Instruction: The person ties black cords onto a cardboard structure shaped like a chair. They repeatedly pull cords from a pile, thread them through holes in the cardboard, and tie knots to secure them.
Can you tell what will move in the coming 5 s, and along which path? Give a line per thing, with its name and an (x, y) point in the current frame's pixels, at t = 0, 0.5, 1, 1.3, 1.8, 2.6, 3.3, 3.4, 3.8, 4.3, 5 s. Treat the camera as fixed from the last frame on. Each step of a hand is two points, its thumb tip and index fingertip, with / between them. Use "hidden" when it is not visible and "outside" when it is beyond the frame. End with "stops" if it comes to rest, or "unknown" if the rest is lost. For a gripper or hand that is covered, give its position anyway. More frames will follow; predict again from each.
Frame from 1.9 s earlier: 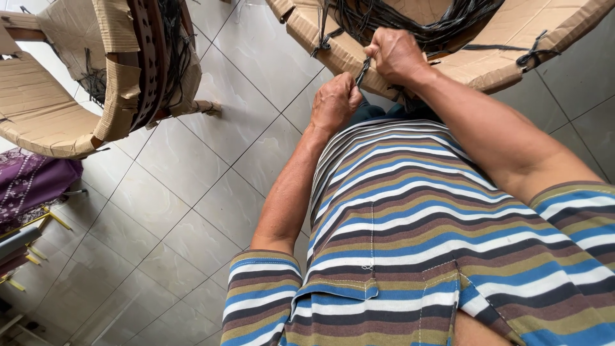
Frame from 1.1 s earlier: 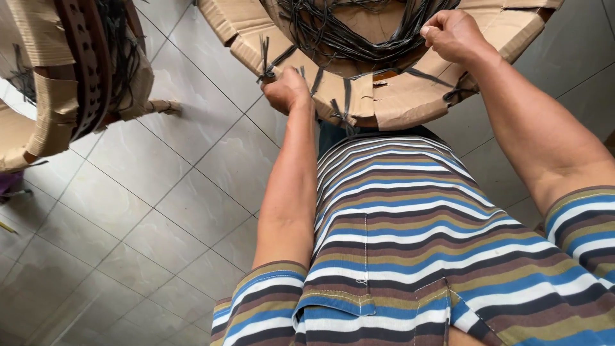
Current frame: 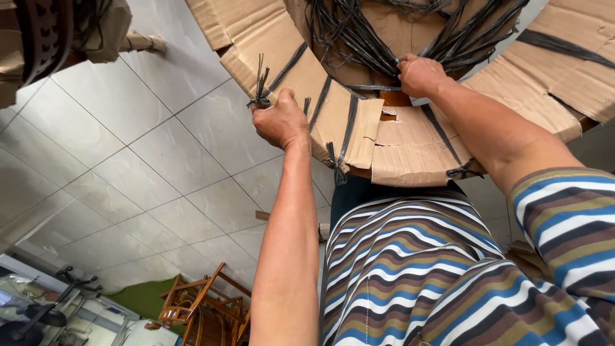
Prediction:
black cord: (402, 67) (395, 58) (469, 106) (404, 167) (353, 171) (479, 192) outside (612, 272) (614, 236) (550, 193) (524, 191)
left hand: (287, 96)/(276, 102) (287, 98)/(278, 99) (285, 91)/(271, 89) (287, 87)/(274, 84) (358, 197)/(356, 162) (331, 171)/(333, 178) (560, 236)/(543, 208) (595, 244)/(583, 216) outside (557, 126)/(544, 125) (551, 134)/(540, 128)
right hand: (401, 77)/(399, 67) (414, 67)/(403, 64) (510, 156)/(488, 120) (440, 191)/(417, 160) (388, 209)/(369, 163) outside outside outside outside (567, 239)/(553, 232) (532, 229)/(518, 225)

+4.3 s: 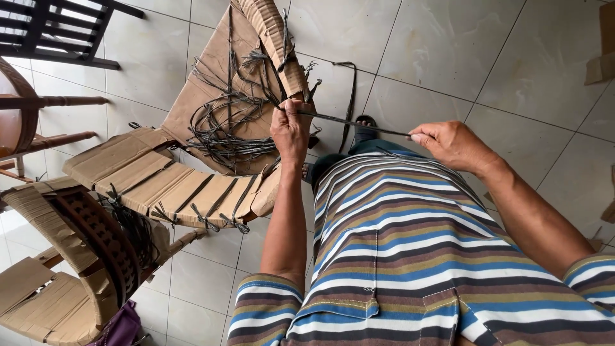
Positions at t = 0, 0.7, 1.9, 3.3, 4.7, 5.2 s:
black cord: (356, 124) (354, 135) (273, 59) (262, 54) outside outside
left hand: (291, 102)/(301, 103) (304, 105)/(304, 105) (237, 66)/(254, 57) (269, 51)/(273, 48) (276, 1)/(281, 2) outside/(260, 6)
right hand: (415, 134)/(411, 138) (406, 148)/(404, 153) (297, 38)/(300, 49) (319, 29)/(323, 35) outside outside

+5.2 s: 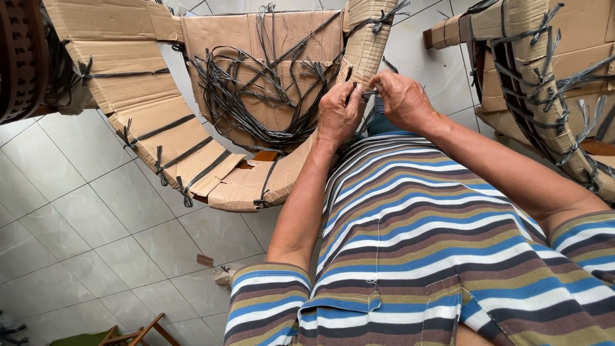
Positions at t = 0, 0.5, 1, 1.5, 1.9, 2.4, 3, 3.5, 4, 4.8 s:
black cord: (368, 92) (352, 90) (345, 96) (353, 93) (362, 93) (379, 92) (365, 84) (359, 81) (356, 73) (356, 86)
left hand: (360, 84)/(357, 97) (350, 84)/(350, 98) (341, 76)/(346, 86) (366, 100)/(355, 104) (349, 95)/(344, 107) (369, 91)/(370, 93) (372, 92)/(370, 95) (363, 81)/(359, 87) (360, 92)/(345, 67) (355, 91)/(354, 84)
right hand: (377, 84)/(372, 85) (359, 96)/(357, 85) (358, 97)/(354, 97) (362, 91)/(358, 95) (380, 87)/(383, 93) (393, 87)/(396, 98) (368, 83)/(360, 83) (365, 87)/(365, 89) (365, 81)/(367, 84) (363, 89)/(363, 93)

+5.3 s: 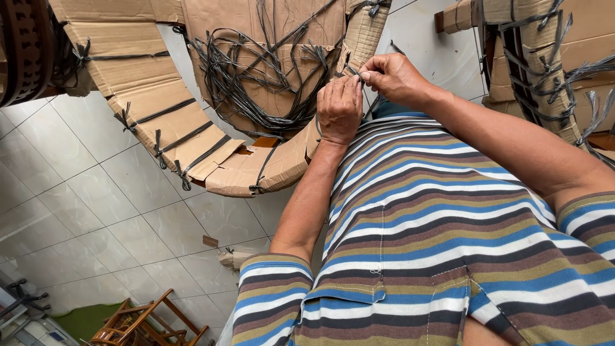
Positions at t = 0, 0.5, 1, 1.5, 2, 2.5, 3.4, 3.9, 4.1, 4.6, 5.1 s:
black cord: hidden hidden hidden hidden hidden hidden (301, 84) (302, 92) (286, 97) (266, 158) (285, 173)
left hand: (358, 82)/(355, 76) (344, 85)/(347, 88) (331, 114)/(328, 111) (292, 140)/(292, 137) (279, 141)/(281, 142) (284, 144)/(284, 150) (271, 153)/(270, 154) (278, 157)/(275, 154) (281, 154)/(277, 154) (259, 153)/(273, 150) (195, 173)/(210, 171)
right hand: (361, 75)/(363, 82) (371, 70)/(377, 77) (376, 141)/(390, 145) (397, 142)/(398, 137) (394, 170)/(392, 162) (321, 139)/(325, 140) (307, 78)/(304, 83) (306, 92)/(306, 87) (290, 99)/(293, 93) (295, 173)/(298, 171) (359, 157)/(363, 159)

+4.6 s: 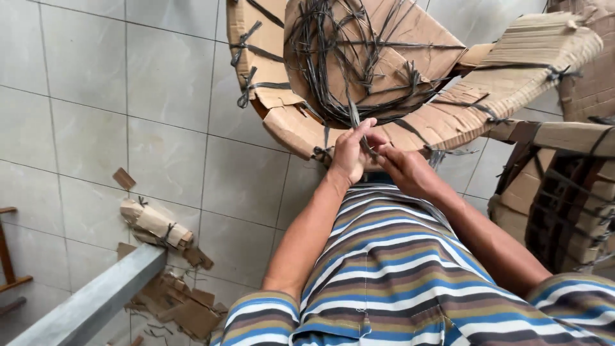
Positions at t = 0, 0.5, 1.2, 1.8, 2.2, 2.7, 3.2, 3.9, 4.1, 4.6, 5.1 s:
black cord: (359, 130) (367, 155) (398, 131) (390, 147) (380, 161) (361, 161) (258, 172) (186, 148) (168, 125) (162, 39) outside
left hand: (365, 120)/(373, 127) (281, 94)/(297, 104) (269, 122)/(285, 122) (395, 156)/(396, 146) (339, 141)/(347, 144) (311, 145)/(316, 145) (209, 165)/(218, 184) (144, 158)/(153, 172) (131, 134)/(139, 154) (115, 71)/(115, 81) outside
right hand: (379, 161)/(377, 161) (437, 182)/(433, 187) (511, 122)/(500, 129) (383, 179)/(378, 155) (410, 170)/(404, 173) (399, 167)/(397, 167) (296, 166)/(296, 165) (223, 135)/(221, 133) (203, 105)/(199, 104) (205, 18)/(207, 16) outside

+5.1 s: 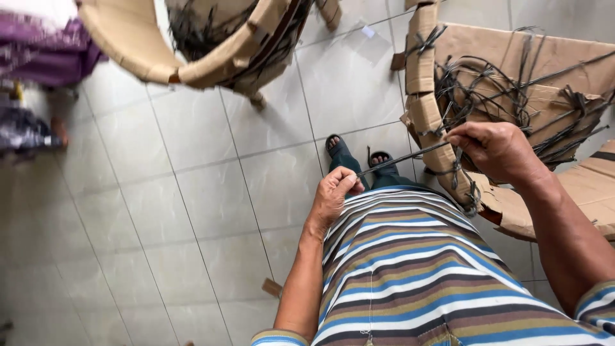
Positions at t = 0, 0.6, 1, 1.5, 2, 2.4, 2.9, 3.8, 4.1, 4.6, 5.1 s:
black cord: (404, 158) (412, 126) (484, 140) (486, 58) (423, 66) (420, 58) (420, 57) (432, 41) (435, 17) (417, 23) (420, 16)
left hand: (355, 176)/(360, 184) (355, 122)/(344, 139) (350, 79)/(346, 96) (360, 74)/(361, 87) (376, 73)/(372, 75) (386, 67)/(383, 72) (384, 57)/(385, 63) (360, 31)/(359, 39) (382, 29)/(379, 41) (404, 33)/(413, 31) (422, 21)/(410, 42)
right hand: (451, 139)/(450, 134) (471, 123)/(472, 123) (601, 96)/(590, 107) (493, 60)/(486, 69) (427, 69)/(423, 71) (417, 61)/(412, 65) (415, 61)/(410, 64) (454, 58)/(442, 68) (465, 31)/(451, 43) (414, 23)/(413, 33) (436, 5)/(433, 8)

